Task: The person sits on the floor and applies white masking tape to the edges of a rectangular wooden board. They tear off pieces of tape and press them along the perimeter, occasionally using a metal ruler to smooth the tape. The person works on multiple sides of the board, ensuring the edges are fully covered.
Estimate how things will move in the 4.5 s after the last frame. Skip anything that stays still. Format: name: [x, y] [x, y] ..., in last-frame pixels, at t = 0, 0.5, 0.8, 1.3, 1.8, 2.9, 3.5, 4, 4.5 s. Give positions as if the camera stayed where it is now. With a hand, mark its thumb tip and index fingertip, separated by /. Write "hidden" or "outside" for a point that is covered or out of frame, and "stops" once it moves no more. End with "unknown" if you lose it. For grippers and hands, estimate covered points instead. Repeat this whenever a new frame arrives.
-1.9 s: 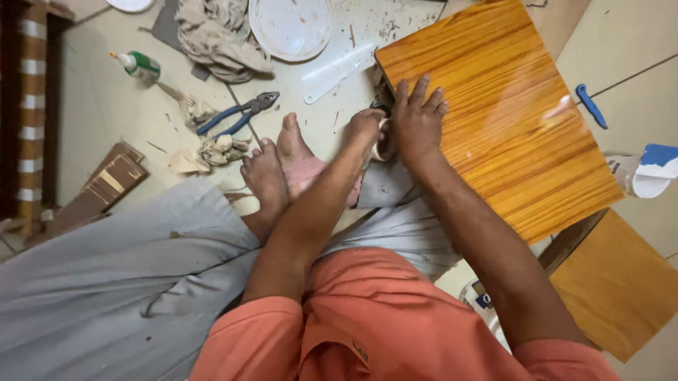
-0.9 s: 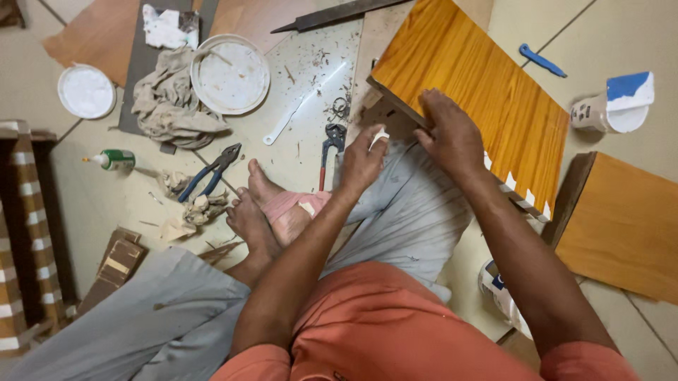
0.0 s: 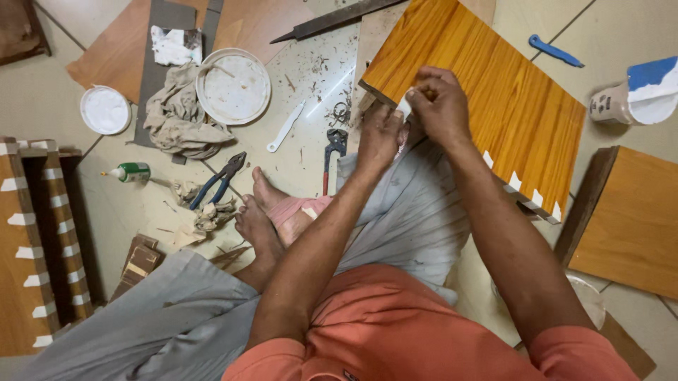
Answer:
glossy orange wood-grain board: [477, 104] [477, 95] [471, 97] [469, 95] [474, 89] [480, 83] [485, 80] stops
roll of masking tape: [398, 135] [395, 126] [399, 130] [402, 133] [408, 133] [389, 121] [383, 111] [389, 126] [385, 127]
left hand: [399, 112]/[403, 107] [401, 112]/[403, 117] [398, 115]/[404, 110] [403, 110]/[408, 116] [415, 98]/[420, 105] [389, 117]/[384, 90] [389, 101]/[364, 86] [392, 92]/[396, 79] [389, 95]/[389, 88]
right hand: [410, 94]/[416, 93] [412, 96]/[421, 72] [414, 122]/[408, 86] [406, 114]/[408, 88] [410, 109]/[411, 87] [402, 112]/[404, 89] [399, 82]/[402, 80] [393, 71]/[404, 50] [388, 92]/[381, 66]

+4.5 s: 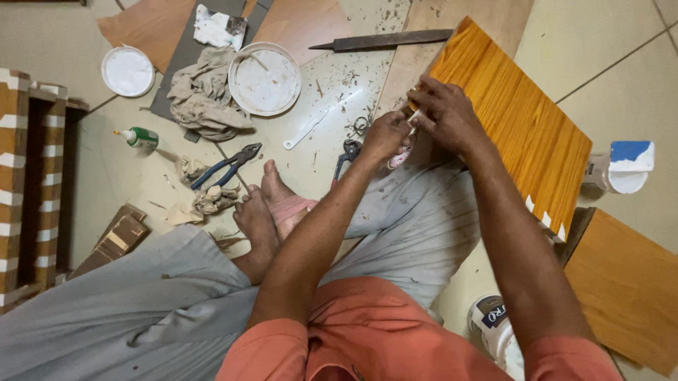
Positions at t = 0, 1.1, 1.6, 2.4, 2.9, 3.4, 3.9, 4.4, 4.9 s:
glossy orange wood-grain board: [501, 125] [508, 120] [510, 122] [504, 126] [516, 143] [512, 180] [514, 188] [482, 177] [514, 184]
roll of masking tape: [399, 151] [402, 163] [374, 168] [405, 89] [427, 159] [424, 184] [422, 194] [360, 182] [352, 178]
left hand: [410, 123]/[410, 117] [390, 137]/[395, 140] [366, 140]/[370, 142] [424, 84]/[406, 75] [443, 166]/[429, 146] [434, 199]/[427, 175] [430, 198]/[430, 183] [367, 160]/[365, 137] [197, 115]/[175, 108]
right hand: [413, 120]/[411, 95] [418, 122]/[412, 99] [421, 120]/[410, 99] [453, 151]/[447, 141] [492, 196]/[484, 182] [498, 245]/[484, 223] [502, 247]/[489, 229] [499, 257]/[491, 245] [491, 258]/[481, 251]

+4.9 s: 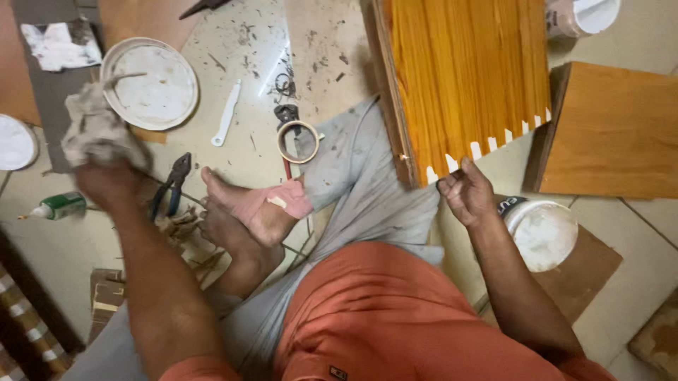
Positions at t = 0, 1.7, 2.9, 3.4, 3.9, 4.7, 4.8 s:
glossy orange wood-grain board: [466, 74] [471, 64] [459, 91] [451, 90] [454, 93] [469, 96] [468, 95]
crumpled beige rag: [101, 129] [101, 87] [29, 126] stops
left hand: [108, 147]/[80, 150] [65, 73]/[47, 66] [308, 156]/[302, 155] [368, 136]/[361, 125] [392, 137]/[380, 127] [400, 136]/[385, 128] [400, 137]/[385, 129]
right hand: [467, 161]/[456, 158] [473, 152]/[466, 157] [478, 171]/[482, 166] [439, 175]/[437, 179] [434, 174]/[434, 178] [437, 158]/[452, 158] [441, 158]/[451, 158]

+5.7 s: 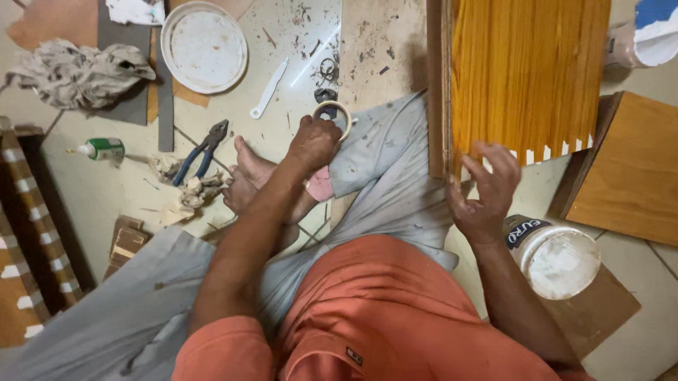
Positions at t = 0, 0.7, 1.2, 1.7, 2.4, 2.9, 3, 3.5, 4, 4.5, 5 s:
glossy orange wood-grain board: [521, 69] [519, 95] [519, 95] [523, 105] [535, 70] [538, 71] [536, 71] [531, 74] [527, 83] [526, 77] [522, 80]
roll of masking tape: [332, 121] [426, 174] [417, 176] [419, 174] [408, 181] [407, 180] [398, 175] [392, 150] [410, 153] [412, 135] [410, 143]
left hand: [337, 144]/[336, 141] [420, 204]/[423, 191] [440, 180]/[411, 180] [435, 178]/[431, 171] [429, 166]/[432, 169] [426, 155]/[426, 161] [418, 145]/[416, 152] [404, 125]/[404, 127] [419, 181]/[436, 147] [433, 128]/[428, 117] [428, 133]/[428, 130]
right hand: [454, 181]/[467, 162] [447, 190]/[452, 173] [466, 172]/[469, 174] [451, 170]/[490, 134] [437, 157]/[474, 118] [434, 147]/[469, 102] [429, 150]/[466, 101] [427, 148]/[457, 98] [434, 164]/[440, 156] [451, 122]/[456, 125] [450, 122]/[479, 115]

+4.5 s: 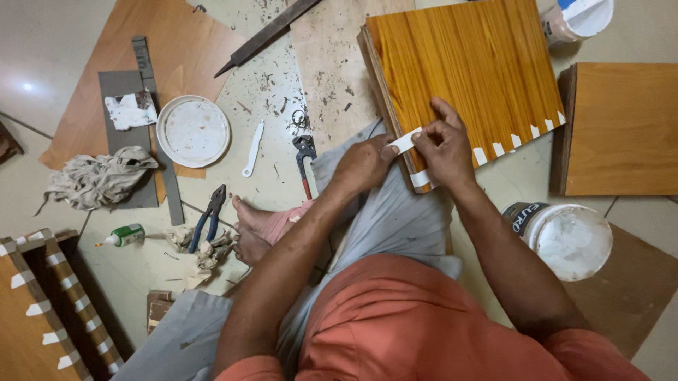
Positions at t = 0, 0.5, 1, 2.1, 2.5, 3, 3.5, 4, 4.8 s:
glossy orange wood-grain board: [461, 85] [462, 86] [458, 83] [461, 84] [457, 86] [464, 83] [464, 82] [464, 83] [475, 80]
roll of masking tape: [381, 159] [385, 166] [385, 166] [364, 172] [373, 132] [373, 114] [375, 131] [370, 135] [375, 137]
left hand: [400, 146]/[395, 137] [401, 151]/[402, 148] [403, 147]/[401, 155] [369, 147]/[373, 150] [393, 141]/[392, 111] [393, 97]/[384, 93] [386, 104]/[390, 103] [383, 105]/[383, 108] [381, 100]/[383, 111]
right hand: [416, 136]/[422, 138] [418, 136]/[442, 123] [408, 147]/[430, 107] [398, 143]/[407, 88] [397, 123]/[400, 109] [406, 84]/[411, 88] [401, 90]/[426, 74] [387, 100]/[408, 63] [384, 105]/[393, 64]

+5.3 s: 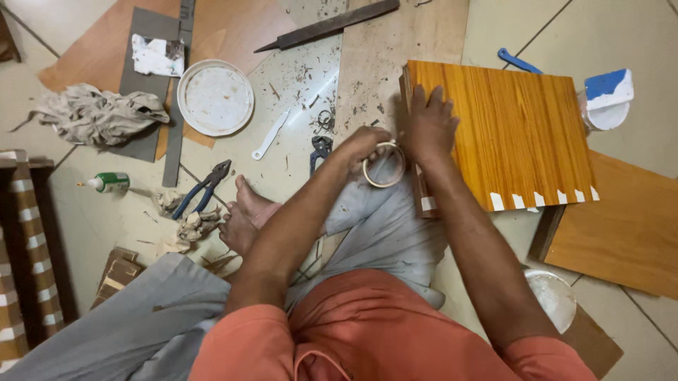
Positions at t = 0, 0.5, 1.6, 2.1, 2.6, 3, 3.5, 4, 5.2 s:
glossy orange wood-grain board: [500, 138] [491, 141] [491, 163] [487, 161] [486, 165] [484, 164] [485, 158] stops
roll of masking tape: [383, 165] [384, 82] [372, 171] [392, 201] [396, 194] [392, 194] [393, 207] [375, 198] [385, 186]
left hand: [393, 134]/[398, 143] [409, 74]/[404, 79] [383, 186]/[371, 152] [409, 222]/[404, 179] [411, 186]/[409, 185] [411, 183]/[413, 177] [406, 187]/[408, 194] [379, 176]/[384, 172] [400, 159]/[403, 161]
right hand: [403, 117]/[422, 87] [410, 114]/[418, 86] [411, 216]/[439, 170] [418, 203]/[423, 202] [424, 176]/[433, 174] [426, 171]/[447, 159] [409, 189]/[432, 155] [412, 185]/[424, 143] [417, 146]/[441, 129]

